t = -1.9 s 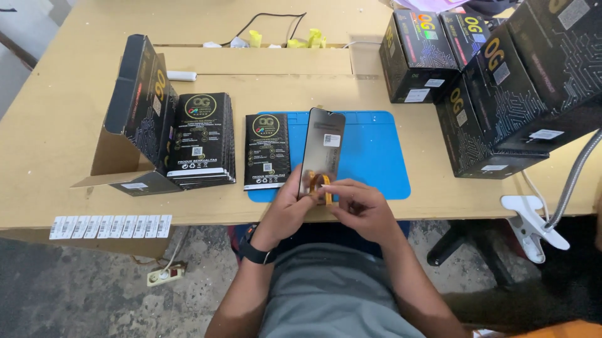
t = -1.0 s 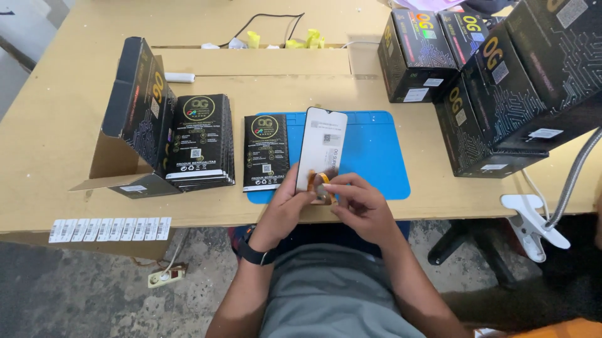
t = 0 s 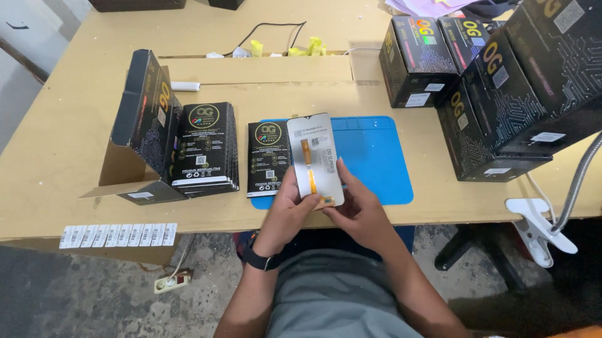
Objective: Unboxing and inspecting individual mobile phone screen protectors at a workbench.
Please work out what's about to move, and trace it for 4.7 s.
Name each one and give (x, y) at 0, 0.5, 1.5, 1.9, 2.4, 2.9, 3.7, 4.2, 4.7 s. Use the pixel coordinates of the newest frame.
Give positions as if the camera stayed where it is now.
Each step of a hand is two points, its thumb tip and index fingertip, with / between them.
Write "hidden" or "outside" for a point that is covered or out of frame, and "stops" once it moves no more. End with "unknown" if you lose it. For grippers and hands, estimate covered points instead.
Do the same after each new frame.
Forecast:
phone screen with orange flex cable: (315, 161) (313, 165) (322, 175) (349, 203) (352, 214) (352, 213) (335, 183) (365, 175) (367, 174)
left hand: (322, 196)/(315, 161) (324, 199)/(314, 165) (327, 214)/(314, 161) (343, 238)/(342, 168) (338, 254)/(346, 186) (335, 251)/(345, 186) (336, 223)/(318, 163) (368, 230)/(359, 180) (373, 227)/(386, 218)
right hand: (321, 213)/(340, 161) (321, 218)/(339, 161) (343, 221)/(343, 215) (368, 198)/(370, 193) (394, 186)/(391, 178) (393, 190)/(380, 169) (349, 200)/(359, 152) (365, 188)/(366, 152) (368, 187)/(359, 152)

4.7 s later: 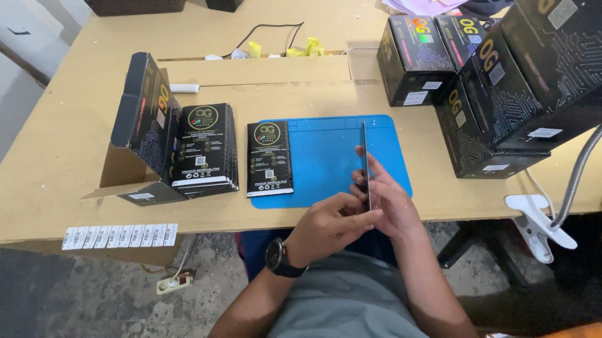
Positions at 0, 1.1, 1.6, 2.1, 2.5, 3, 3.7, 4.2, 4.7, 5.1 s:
phone screen with orange flex cable: (366, 169) (352, 200) (371, 176) (373, 176) (362, 178) (333, 159) (337, 165) (332, 158) (329, 157) (325, 154)
left hand: (372, 222)/(386, 213) (341, 167)/(345, 154) (346, 213)/(354, 183) (346, 216)/(352, 211) (318, 197)/(326, 193) (297, 188)/(298, 176) (306, 195)/(305, 187) (298, 188)/(298, 175) (289, 179)/(286, 165) (282, 175)/(275, 157)
right hand: (368, 183)/(358, 147) (354, 217)/(348, 162) (362, 189)/(365, 164) (360, 183)/(370, 164) (402, 172)/(385, 140) (386, 161)/(383, 152) (384, 167)/(386, 160) (367, 181)/(366, 174) (368, 202)/(361, 200) (367, 203)/(361, 203)

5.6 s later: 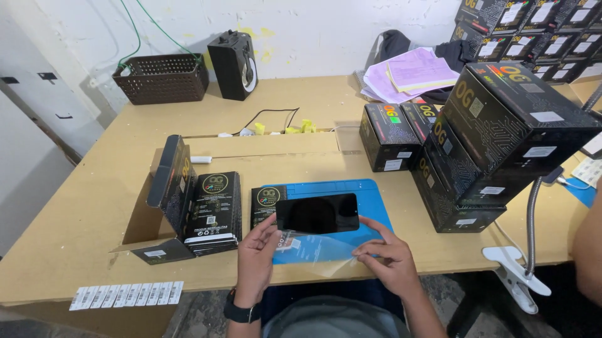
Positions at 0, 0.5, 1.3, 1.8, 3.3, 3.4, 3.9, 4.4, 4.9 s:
phone screen with orange flex cable: (318, 214) (319, 215) (322, 219) (324, 224) (326, 242) (326, 243) (330, 248) (332, 252) (335, 258)
left hand: (279, 233)/(273, 214) (279, 234)/(275, 215) (284, 234)/(281, 217) (286, 236)/(286, 222) (288, 251)/(294, 232) (289, 249)/(294, 232) (289, 241)/(296, 237) (290, 241)/(292, 241) (296, 248)/(298, 253)
right hand: (359, 253)/(353, 254) (361, 250)/(357, 251) (369, 244)/(362, 242) (372, 240)/(367, 240) (371, 245)/(368, 243) (371, 245)/(368, 242) (374, 243)/(372, 242) (378, 237)/(376, 238) (381, 235)/(380, 237)

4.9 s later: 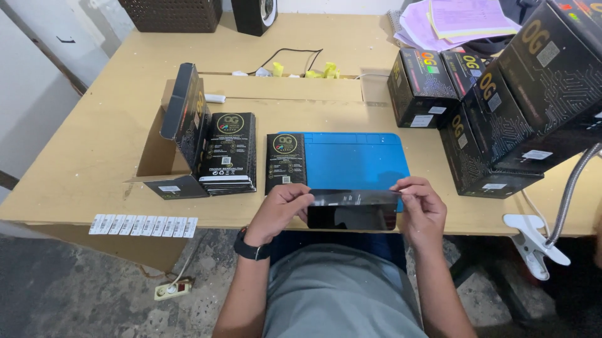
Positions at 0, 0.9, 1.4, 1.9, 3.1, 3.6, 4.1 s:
phone screen with orange flex cable: (352, 210) (345, 182) (329, 162) (336, 168) (335, 165) (340, 173) (350, 187)
left hand: (312, 197)/(313, 202) (307, 191)/(310, 187) (309, 195)/(301, 180) (310, 200)/(303, 184) (318, 208)/(311, 175) (325, 218)/(319, 187) (329, 227)/(329, 197)
right hand: (403, 191)/(403, 193) (406, 189)/(404, 187) (333, 220)/(324, 188) (345, 199)/(346, 163) (335, 205)/(332, 192) (346, 196)/(340, 186) (370, 182)/(366, 177)

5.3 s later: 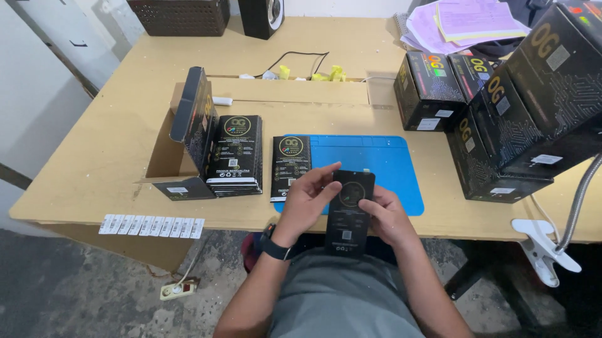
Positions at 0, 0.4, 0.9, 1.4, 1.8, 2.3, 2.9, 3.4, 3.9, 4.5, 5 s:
phone screen with orange flex cable: (350, 213) (349, 214) (346, 214) (352, 210) (374, 184) (330, 168) (322, 173) (323, 171) (323, 173) (324, 169) (333, 179)
small white barcode sticker: (198, 228) (198, 228) (198, 228) (198, 228) (198, 228) (198, 228) (198, 228) (198, 228) (197, 228) (311, 199) (343, 176)
left hand: (337, 184)/(339, 165) (339, 176)/(348, 168) (371, 189)/(367, 175) (355, 176)/(348, 148) (376, 225)/(361, 178) (320, 192)/(324, 163) (330, 207)/(321, 159) (321, 212)/(322, 164) (318, 215)/(323, 165) (320, 212)/(319, 177) (317, 220)/(331, 166)
right hand: (360, 201)/(356, 190) (358, 204)/(353, 195) (357, 205)/(350, 200) (361, 197)/(356, 188) (385, 185)/(384, 170) (372, 200)/(372, 171) (342, 217)/(331, 202) (196, 259)/(195, 233) (205, 246)/(196, 231) (312, 198)/(311, 187) (342, 173)/(353, 177)

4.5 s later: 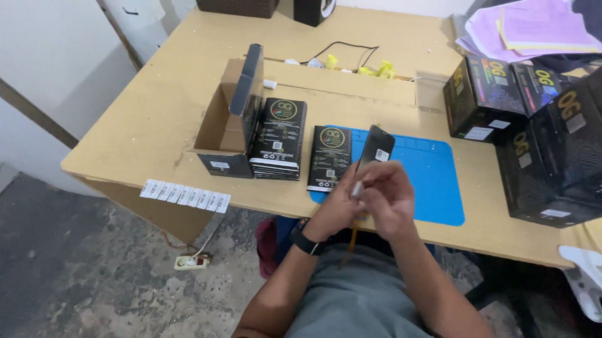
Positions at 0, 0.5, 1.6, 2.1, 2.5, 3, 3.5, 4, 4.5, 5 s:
phone screen with orange flex cable: (373, 161) (380, 173) (375, 167) (343, 150) (389, 156) (416, 158) (427, 160) (450, 174) (452, 175) (406, 176)
black OG packaging sleeve: (329, 158) (329, 158) (329, 158) (329, 158) (329, 158) (329, 158) (347, 171) (359, 180) (365, 191) (363, 184)
small white barcode sticker: (357, 190) (388, 172) (372, 165) (341, 148) hidden hidden hidden hidden hidden hidden
left hand: (363, 204)/(364, 169) (358, 212)/(379, 160) (353, 208)/(364, 156) (350, 183)/(334, 144) (391, 189)/(386, 149) (386, 218)/(380, 153) (343, 206)/(363, 166) (358, 206)/(359, 160) (362, 217)/(369, 172) (359, 213)/(362, 162)
right hand: (362, 188)/(362, 177) (389, 169)/(400, 174) (384, 169)/(414, 166) (415, 225)/(384, 200) (432, 193)/(402, 158) (408, 174)/(412, 162) (422, 176)/(428, 163) (443, 188)/(453, 175) (446, 185)/(459, 170) (408, 196)/(403, 179)

